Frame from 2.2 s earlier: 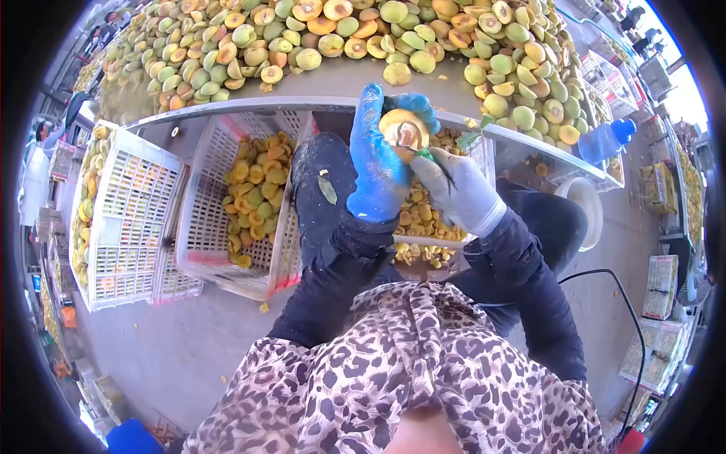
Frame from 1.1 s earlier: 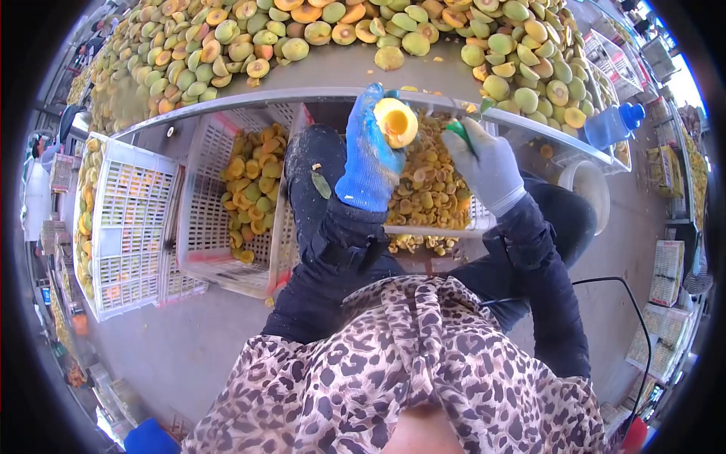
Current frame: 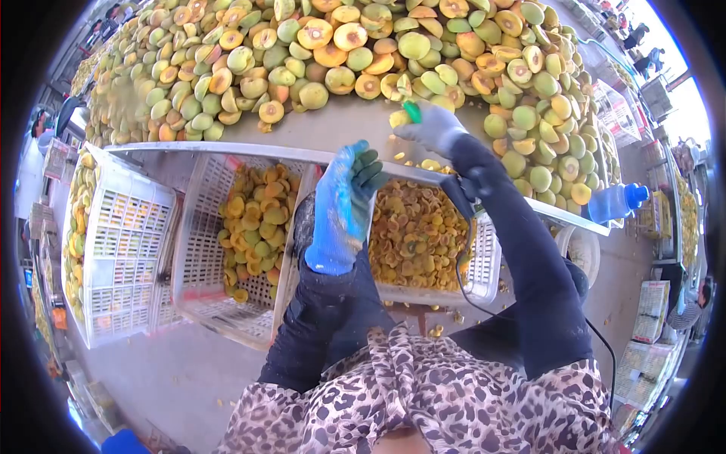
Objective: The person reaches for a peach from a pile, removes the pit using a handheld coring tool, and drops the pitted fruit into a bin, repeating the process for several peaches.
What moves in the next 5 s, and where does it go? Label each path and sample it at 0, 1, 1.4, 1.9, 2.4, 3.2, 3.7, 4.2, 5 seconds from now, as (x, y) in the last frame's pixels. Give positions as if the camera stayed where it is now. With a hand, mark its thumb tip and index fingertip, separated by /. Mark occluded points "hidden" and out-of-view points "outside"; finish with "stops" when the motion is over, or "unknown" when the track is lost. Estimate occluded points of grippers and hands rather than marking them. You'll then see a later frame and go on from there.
green-handled coring tool: (412, 112) (463, 280) (463, 308) (468, 294) (479, 252) (475, 236) (506, 109) (484, 194) (459, 292)
yellow-green peach half: (400, 119) (452, 261) (449, 247) (445, 251) (448, 223) (331, 246) hidden hidden hidden
yellow-green peach half: hidden hidden hidden hidden hidden hidden hidden (436, 220) (458, 276)
left hand: (345, 152)/(364, 147) (422, 210)/(446, 206) (450, 222)/(447, 197) (408, 209)/(457, 205) (424, 212)/(444, 200) (330, 247)/(313, 226) (407, 187)/(413, 177) (447, 219)/(435, 183) (410, 233)/(476, 232)
right hand: (401, 131)/(410, 121) (460, 295)/(456, 285) (459, 289)/(459, 316) (475, 271)/(464, 315) (484, 241)/(461, 251) (472, 242)/(483, 239) (507, 116)/(515, 104) (465, 209)/(474, 202) (469, 284)/(453, 312)

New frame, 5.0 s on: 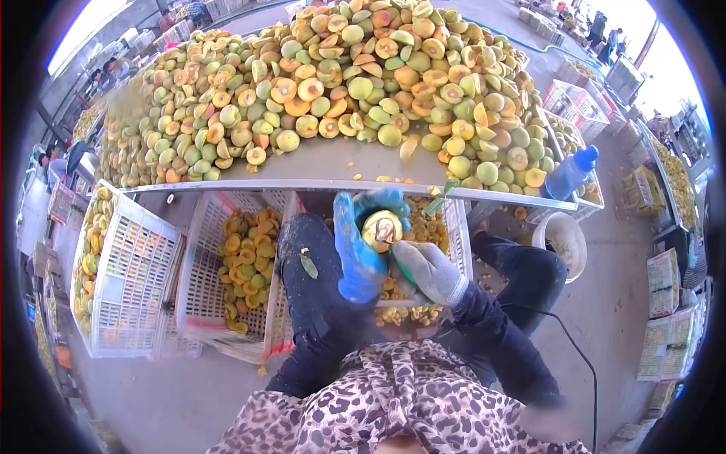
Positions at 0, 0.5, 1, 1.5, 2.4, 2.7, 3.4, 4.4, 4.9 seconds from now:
green-handled coring tool: (395, 252) (413, 270) (411, 263) (404, 220) (360, 187) (384, 223) (409, 279) (384, 249) (431, 242)
yellow peach half: (410, 146) (410, 146) (410, 146) (410, 146) (340, 184) (361, 206) (394, 248) (375, 238) hidden
left hand: (334, 197)/(391, 196) (392, 194)/(417, 221) (372, 189)/(409, 211) (361, 202)/(374, 197) (333, 166)/(363, 172) (339, 186)/(358, 178) (385, 201)/(405, 210) (367, 223)/(392, 213) (284, 211)/(282, 201)
right hand: (399, 242)/(397, 273) (407, 251)/(418, 290) (408, 241)/(413, 284) (400, 224)/(415, 227) (364, 196)/(366, 176) (385, 227)/(391, 234) (412, 259)/(413, 299) (380, 258)/(386, 243) (419, 247)/(433, 246)

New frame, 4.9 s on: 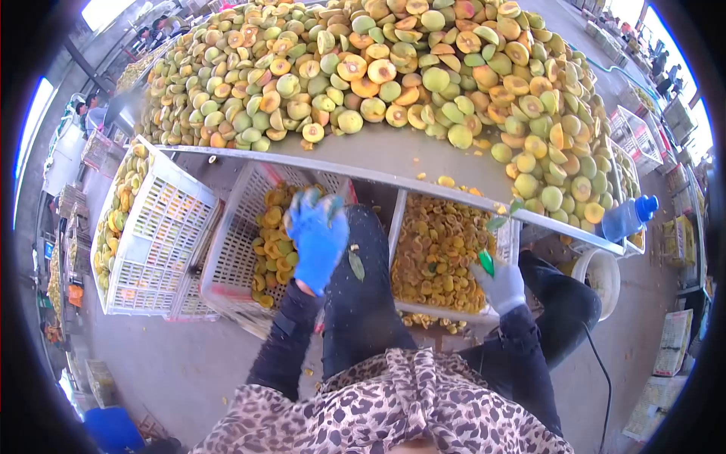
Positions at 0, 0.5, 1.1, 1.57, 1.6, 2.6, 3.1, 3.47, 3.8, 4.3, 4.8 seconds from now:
green-handled coring tool: (485, 261) (454, 266) (477, 217) (467, 238) (469, 240) (480, 292) (512, 275) (471, 262) (470, 272) (476, 288) (499, 240)
orange peach half: (352, 67) (352, 67) (430, 155) (456, 214) (456, 215) (465, 255) (424, 212) (454, 224) (451, 229) (471, 248) (451, 228)
left hand: (341, 203)/(340, 192) (365, 72)/(356, 52) (434, 146)/(434, 142) (446, 190)/(469, 188) (444, 190)/(467, 188) (473, 231)/(490, 231) (419, 195)/(438, 195) (466, 223)/(458, 203) (464, 226)/(450, 201) (480, 242)/(491, 220) (458, 229)/(446, 200)
right hand: (473, 265)/(486, 265) (445, 271)/(459, 269) (470, 224)/(474, 224) (468, 244)/(462, 248) (470, 245)/(463, 249) (483, 272)/(477, 313) (509, 259)/(491, 286) (475, 245)/(468, 268) (469, 256)/(456, 261) (482, 265)/(472, 307) (492, 242)/(496, 244)

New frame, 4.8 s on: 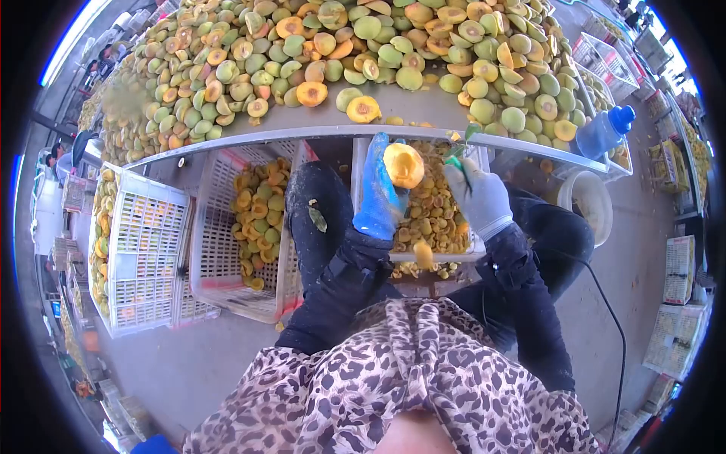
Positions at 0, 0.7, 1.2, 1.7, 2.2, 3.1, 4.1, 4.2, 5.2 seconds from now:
green-handled coring tool: (454, 166) (440, 184) (425, 132) (419, 177) (439, 216) (458, 192) (392, 144) (398, 162) (440, 167)
yellow peach half: (363, 110) (363, 110) (412, 103) (401, 155) (410, 157) hidden hidden hidden hidden
orange peach half: (312, 93) (312, 93) (312, 93) (312, 93) (312, 93) (312, 93) (370, 128) (374, 138) (388, 156)
left hand: (409, 163)/(388, 136) (344, 109)/(329, 98) (392, 95)/(400, 90) (362, 121)/(408, 123) (378, 126)/(415, 126) (283, 125)/(269, 121) (325, 105)/(372, 101) (337, 112)/(369, 106) (363, 137)/(373, 132)
right hand: (445, 169)/(452, 171) (436, 187)/(451, 189) (425, 141)/(422, 152) (412, 180)/(418, 189) (442, 182)/(436, 235) (451, 188)/(466, 194) (389, 152)/(401, 159) (392, 167)/(408, 176) (432, 167)/(442, 178)

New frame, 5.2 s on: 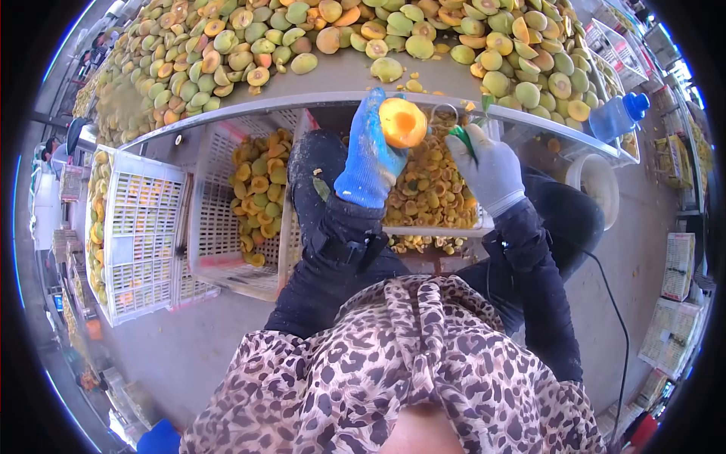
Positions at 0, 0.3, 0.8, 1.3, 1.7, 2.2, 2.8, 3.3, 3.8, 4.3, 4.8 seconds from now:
green-handled coring tool: (458, 135) (437, 132) (438, 165) (443, 94) (432, 139) (457, 187) (489, 171) (441, 144) (457, 148) (388, 180) (447, 170)
orange peach half: (402, 123) (407, 142) hidden hidden hidden hidden hidden hidden hidden hidden hidden
green-skinned peach half: (387, 69) (387, 69) (379, 49) (408, 81) (417, 116) (446, 132) (416, 124) (416, 145) (398, 157) (395, 152) (261, 144)
left hand: (375, 102)/(384, 97) (383, 121)/(397, 112) (396, 65)/(387, 43) (386, 48)/(421, 54) (408, 91)/(416, 80) (435, 88)/(460, 112) (402, 99)/(425, 102) (397, 126)/(406, 118) (372, 144)/(387, 135) (368, 136)/(400, 130) (276, 132)/(261, 121)
right hand: (451, 134)/(459, 147) (437, 139)/(455, 138) (436, 169)/(448, 165) (441, 100)/(446, 113) (427, 139)/(432, 153) (447, 155)/(446, 187) (484, 146)/(475, 188) (452, 150)/(458, 150) (446, 151)/(460, 148) (388, 192)/(393, 173) (435, 174)/(450, 171)

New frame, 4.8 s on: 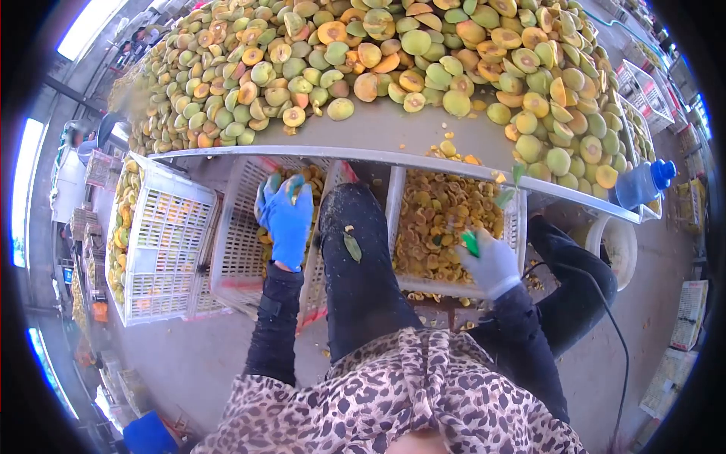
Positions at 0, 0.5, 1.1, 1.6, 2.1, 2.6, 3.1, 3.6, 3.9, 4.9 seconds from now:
green-handled coring tool: (470, 242) (460, 242) (434, 200) (450, 253) (497, 232) (492, 213) (457, 246) (478, 188) (466, 216) (461, 254)
green-skinned peach half: (340, 109) (345, 99) (423, 172) (445, 202) (439, 184) (446, 244) hidden hidden hidden hidden
orange peach half: (366, 87) (366, 87) (366, 87) (366, 87) (366, 87) (366, 87) (391, 105) (433, 139) (444, 197) (433, 235)
left hand: (308, 184)/(294, 169) (368, 102)/(355, 98) (396, 145)/(431, 143) (423, 173)/(453, 175) (411, 156)/(445, 163) (430, 209)/(438, 218) (384, 101)/(373, 80) (416, 114)/(438, 111) (441, 165)/(455, 150) (408, 195)/(453, 200)
right hand: (458, 245)/(472, 242) (450, 246)/(460, 236) (426, 204)/(436, 208) (444, 238)/(448, 270) (482, 231)/(479, 249) (486, 219)/(499, 220) (454, 244)/(461, 245) (468, 197)/(481, 192) (458, 223)/(478, 219) (455, 264)/(463, 262)

